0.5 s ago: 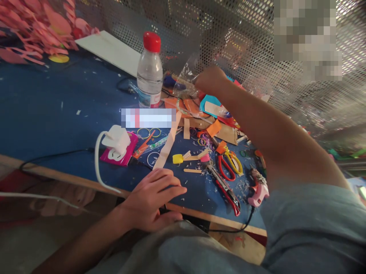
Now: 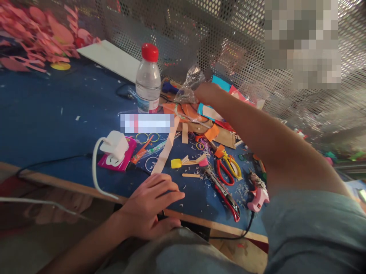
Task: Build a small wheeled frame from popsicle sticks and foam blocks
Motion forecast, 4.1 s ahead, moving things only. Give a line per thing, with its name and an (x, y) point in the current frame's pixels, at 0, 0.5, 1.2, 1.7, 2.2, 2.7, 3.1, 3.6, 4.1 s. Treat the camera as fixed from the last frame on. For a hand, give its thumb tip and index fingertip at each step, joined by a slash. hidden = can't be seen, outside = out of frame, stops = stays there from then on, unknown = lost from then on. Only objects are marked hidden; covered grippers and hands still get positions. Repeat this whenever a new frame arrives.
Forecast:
small red packet: hidden hidden hidden hidden (205, 86) (223, 195) (200, 193) (198, 193) (197, 191)
blue craft sheet: (221, 84) (221, 84) (221, 84) (210, 105) (217, 99) stops
left hand: (182, 226)/(184, 199) (182, 224)/(184, 198) (182, 223)/(184, 198) (182, 221)/(184, 198) (183, 217)/(184, 198) (200, 221)/(203, 199) (210, 211)/(205, 190) (207, 205)/(198, 189) (212, 200)/(206, 189)
right hand: (196, 105)/(196, 98) (194, 104)/(194, 97) (191, 103)/(191, 96) (187, 72)/(188, 67) (210, 85)/(212, 78) (236, 204)/(246, 200) (221, 215)/(213, 198) (224, 210)/(210, 198) (227, 214)/(209, 198)

